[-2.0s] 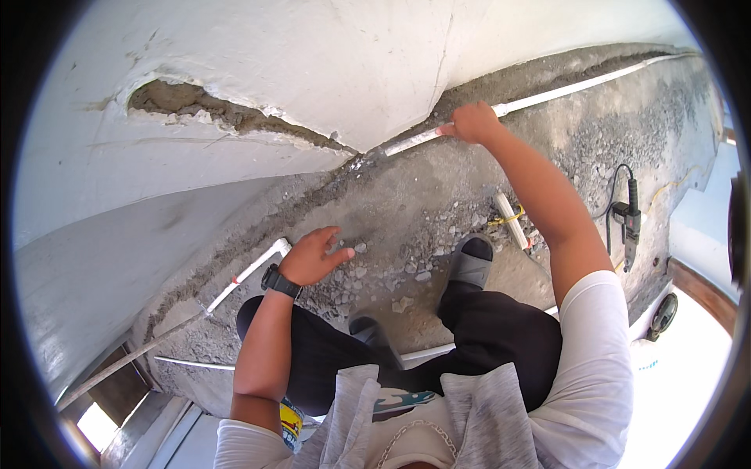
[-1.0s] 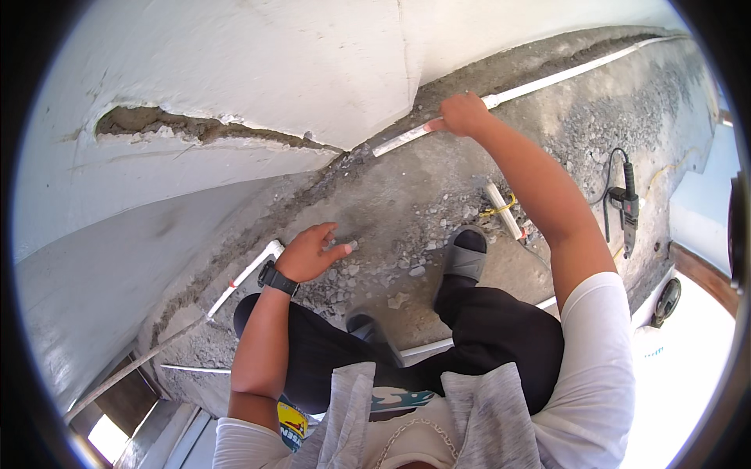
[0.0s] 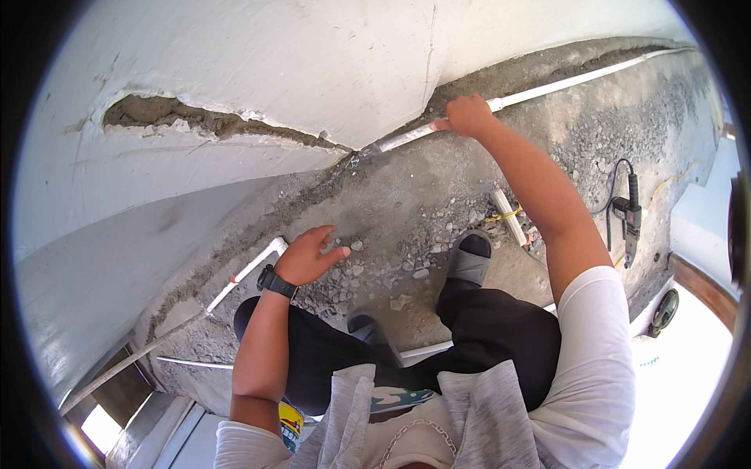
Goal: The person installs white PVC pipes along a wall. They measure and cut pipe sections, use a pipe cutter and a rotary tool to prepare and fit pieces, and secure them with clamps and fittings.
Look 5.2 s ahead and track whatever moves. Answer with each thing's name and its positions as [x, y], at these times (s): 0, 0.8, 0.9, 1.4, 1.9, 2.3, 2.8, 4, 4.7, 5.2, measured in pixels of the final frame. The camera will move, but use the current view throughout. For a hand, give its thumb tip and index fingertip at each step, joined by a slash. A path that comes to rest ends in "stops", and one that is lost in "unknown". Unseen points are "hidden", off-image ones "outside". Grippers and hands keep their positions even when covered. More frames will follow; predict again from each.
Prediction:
long white PVC pipe with coupling: [496, 104] [498, 106] [499, 107] [504, 109] [510, 117] [519, 116] [518, 121] stops
yellow pipe cutter: hidden hidden hidden hidden hidden hidden [549, 339] [565, 271] [428, 192] [427, 189]
right hand: [432, 128]/[457, 121] [434, 132]/[460, 124] [434, 132]/[460, 124] [442, 140]/[461, 127] [467, 157]/[470, 139] [471, 155]/[472, 131] [498, 163]/[511, 135] [554, 279]/[555, 273] [447, 217]/[457, 194] [453, 206]/[460, 190]

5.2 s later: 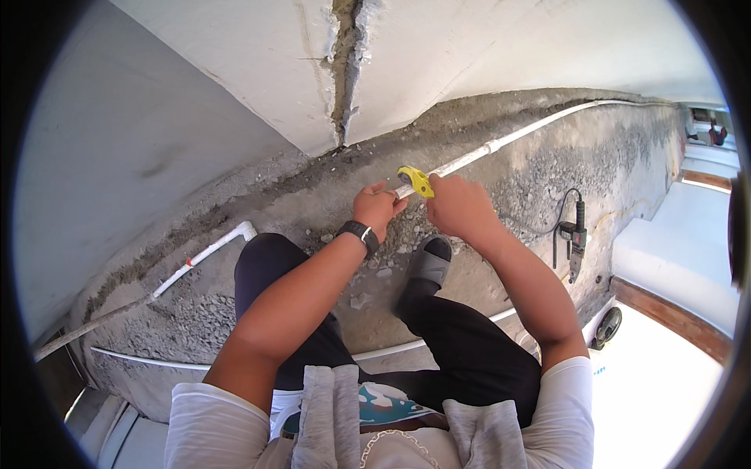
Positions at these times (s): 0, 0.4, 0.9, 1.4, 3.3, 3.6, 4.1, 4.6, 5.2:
long white PVC pipe with coupling: [493, 147] [493, 145] [492, 142] [497, 139] [497, 141] [502, 131] [490, 141] [488, 138] [484, 137]
yellow pipe cutter: [419, 182] [410, 179] [419, 173] [415, 190] [413, 177] [410, 161] [467, 199] [396, 206] [406, 204]
left hand: [394, 194]/[384, 184] [392, 193]/[377, 185] [391, 186]/[379, 177] [388, 176]/[392, 174] [405, 193]/[395, 189] [405, 192]/[404, 176] [384, 188]/[385, 171] [378, 185]/[379, 167] [373, 187]/[371, 172]
right hand: [433, 204]/[439, 191] [428, 197]/[432, 188] [432, 194]/[433, 178] [419, 208]/[429, 182] [417, 182]/[425, 171] [414, 174]/[437, 170] [446, 206]/[449, 214] [376, 207]/[378, 212] [386, 210]/[387, 214]

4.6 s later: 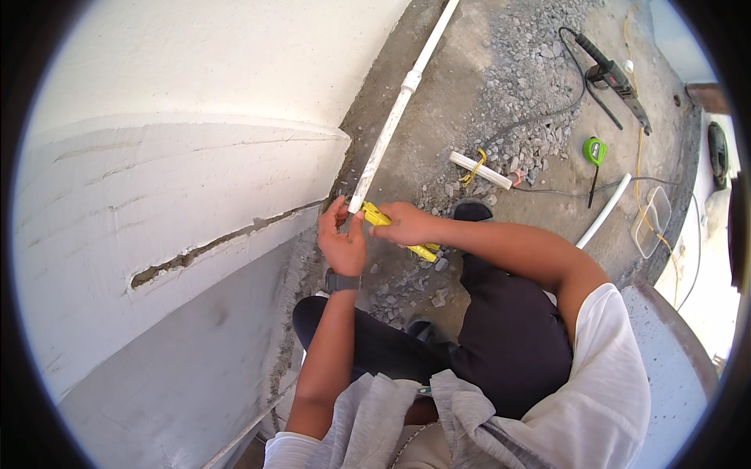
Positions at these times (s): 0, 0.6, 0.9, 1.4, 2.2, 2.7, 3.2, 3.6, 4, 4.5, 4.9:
yellow pipe cutter: [383, 220] [388, 213] [385, 214] [387, 213] [447, 156] [387, 147] [394, 173] [391, 158] [436, 154] [398, 146] [385, 132]
left hand: [358, 214]/[346, 201] [359, 217]/[348, 208] [357, 216]/[347, 207] [358, 216]/[349, 207] [347, 198]/[347, 196] [352, 200]/[354, 195] [351, 194]/[354, 195] [352, 198]/[356, 199] [339, 193]/[341, 195] [353, 191]/[353, 194] [354, 191]/[354, 193]
right hand: [371, 232]/[383, 230] [379, 229]/[391, 225] [378, 230]/[394, 226] [379, 228]/[396, 224] [430, 139]/[429, 123] [358, 195]/[344, 129] [363, 208]/[353, 127] [362, 197]/[348, 159] [426, 176]/[428, 157] [399, 165]/[398, 147] [395, 150]/[397, 132]

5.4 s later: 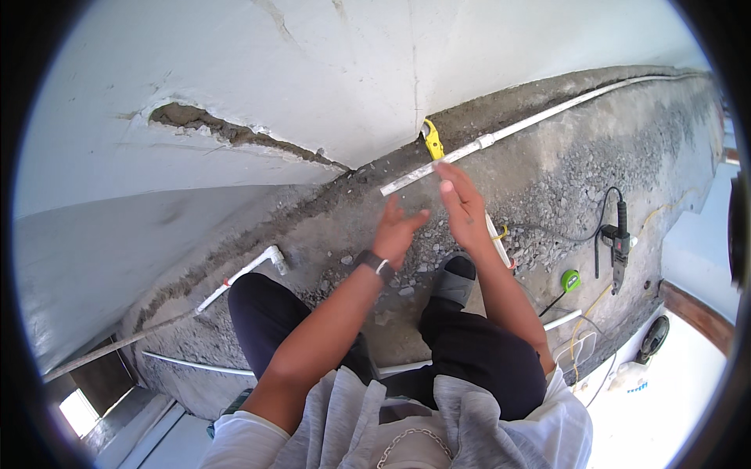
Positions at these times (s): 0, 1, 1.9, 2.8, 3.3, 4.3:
left hand: [406, 198]/[404, 203] [481, 227]/[477, 194] [388, 201]/[376, 186] [372, 176]/[376, 190] [367, 196]/[358, 189] [349, 237]/[339, 243]
right hand: [443, 190]/[445, 170] [538, 197]/[493, 151] [458, 228]/[460, 236] [454, 233]/[446, 246] [427, 224]/[433, 230] [390, 205]/[387, 194]

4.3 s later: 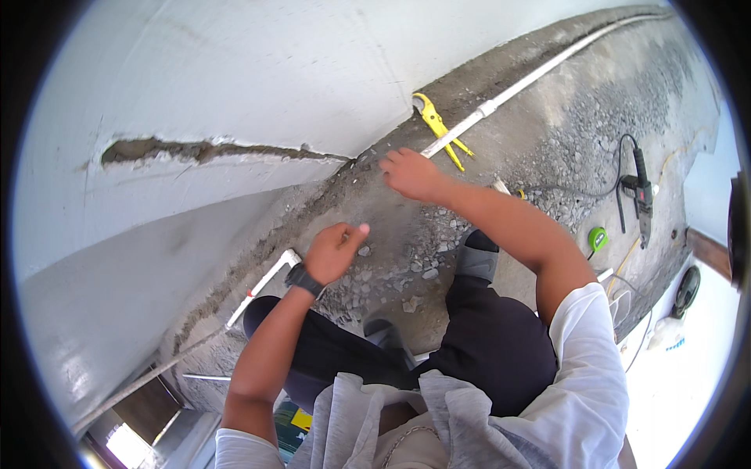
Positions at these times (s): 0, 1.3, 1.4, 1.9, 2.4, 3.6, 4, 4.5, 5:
small white pipe fitting: hidden hidden hidden hidden hidden [642, 301] [518, 132] [440, 184] [395, 183]
left hand: [360, 228]/[352, 236] [387, 195]/[378, 196] [406, 192]/[399, 177] [437, 214]/[432, 178] [409, 181]/[401, 162] [445, 184]/[430, 163] [461, 195]/[455, 201] [413, 195]/[410, 193] [374, 201]/[389, 204]
right hand: [399, 187]/[393, 177] [482, 240]/[493, 241] [528, 246]/[537, 253] [571, 370]/[573, 372] [590, 325]/[590, 327] [639, 298]/[636, 302] [530, 132]/[531, 134] [438, 175]/[446, 182] [386, 158]/[403, 181]

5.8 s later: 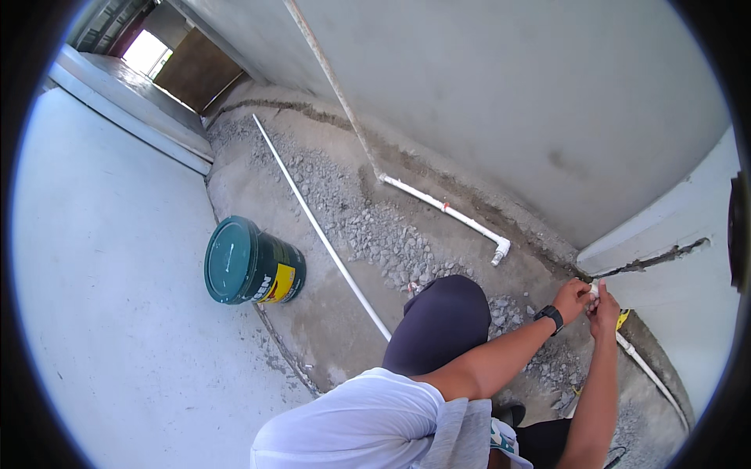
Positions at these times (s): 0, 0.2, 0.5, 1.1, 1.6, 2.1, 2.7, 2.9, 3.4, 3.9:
small white pipe fitting: [594, 291] [595, 303] [591, 297] [599, 293] [556, 267] [535, 279] [536, 296] [539, 297] [547, 295] [554, 318]
left hand: [590, 295]/[587, 291] [591, 289]/[590, 297] [588, 280]/[586, 298] [591, 283]/[596, 287] [553, 265]/[554, 262] [536, 279]/[536, 273] [536, 293]/[537, 286] [540, 294]/[540, 290] [546, 293]/[547, 287] [551, 314]/[554, 310]
right hand: [603, 281]/[597, 295] [600, 312]/[601, 313] [622, 326]/[625, 335] [596, 302]/[599, 303] [654, 404]/[643, 401] [610, 463]/[601, 458] outside outside outside unknown

